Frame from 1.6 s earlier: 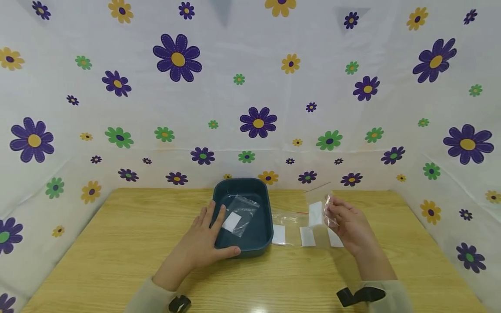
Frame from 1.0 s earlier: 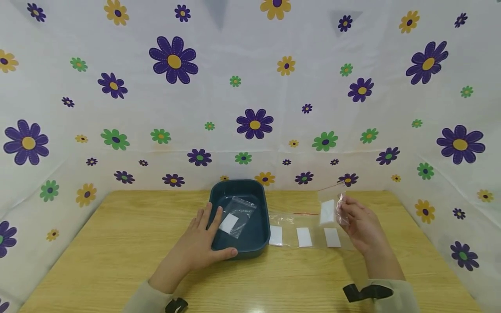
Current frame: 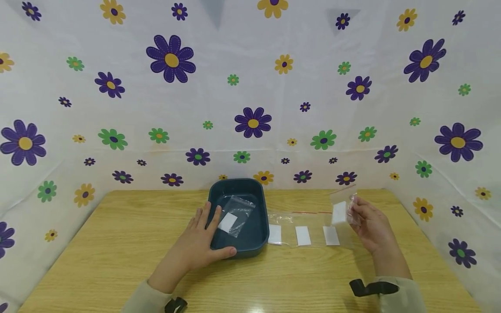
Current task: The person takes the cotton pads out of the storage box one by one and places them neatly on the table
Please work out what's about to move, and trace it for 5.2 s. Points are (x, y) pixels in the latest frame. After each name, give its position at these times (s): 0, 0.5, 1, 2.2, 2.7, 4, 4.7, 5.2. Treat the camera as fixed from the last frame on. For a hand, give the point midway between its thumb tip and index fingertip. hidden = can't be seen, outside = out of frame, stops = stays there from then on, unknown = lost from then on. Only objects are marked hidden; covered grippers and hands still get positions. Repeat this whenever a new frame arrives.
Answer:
cotton pad in clear zip bag: (341, 210) (343, 214) (351, 218) (360, 227) (361, 230) stops
right hand: (337, 197) (340, 199) (346, 203) (354, 211) (359, 215) (345, 203) (290, 195) (267, 194)

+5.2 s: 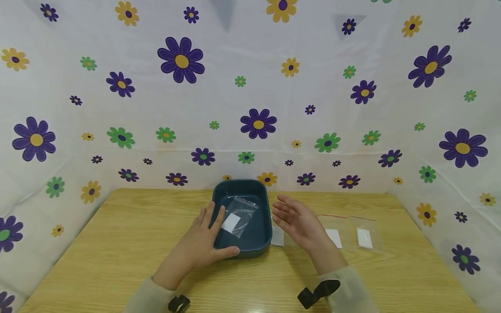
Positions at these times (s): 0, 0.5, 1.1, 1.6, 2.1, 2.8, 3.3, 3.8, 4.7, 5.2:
cotton pad in clear zip bag: (237, 217) (237, 217) (237, 217) (237, 217) (235, 217) (238, 212) (225, 214) (228, 214) (247, 212) (255, 209)
right hand: (271, 195) (255, 195) (247, 199) (244, 202) (243, 200) (234, 198) (226, 199) (225, 198) (244, 194) (255, 191)

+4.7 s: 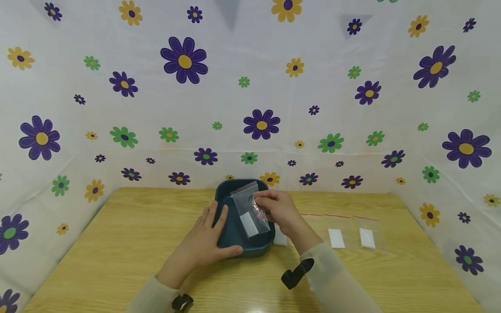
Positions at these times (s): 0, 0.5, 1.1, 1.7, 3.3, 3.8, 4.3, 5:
cotton pad in clear zip bag: (250, 212) (258, 209) (276, 209) (293, 209) (353, 219) hidden hidden (394, 229)
right hand: (247, 194) (258, 192) (274, 192) (291, 192) (348, 203) unknown

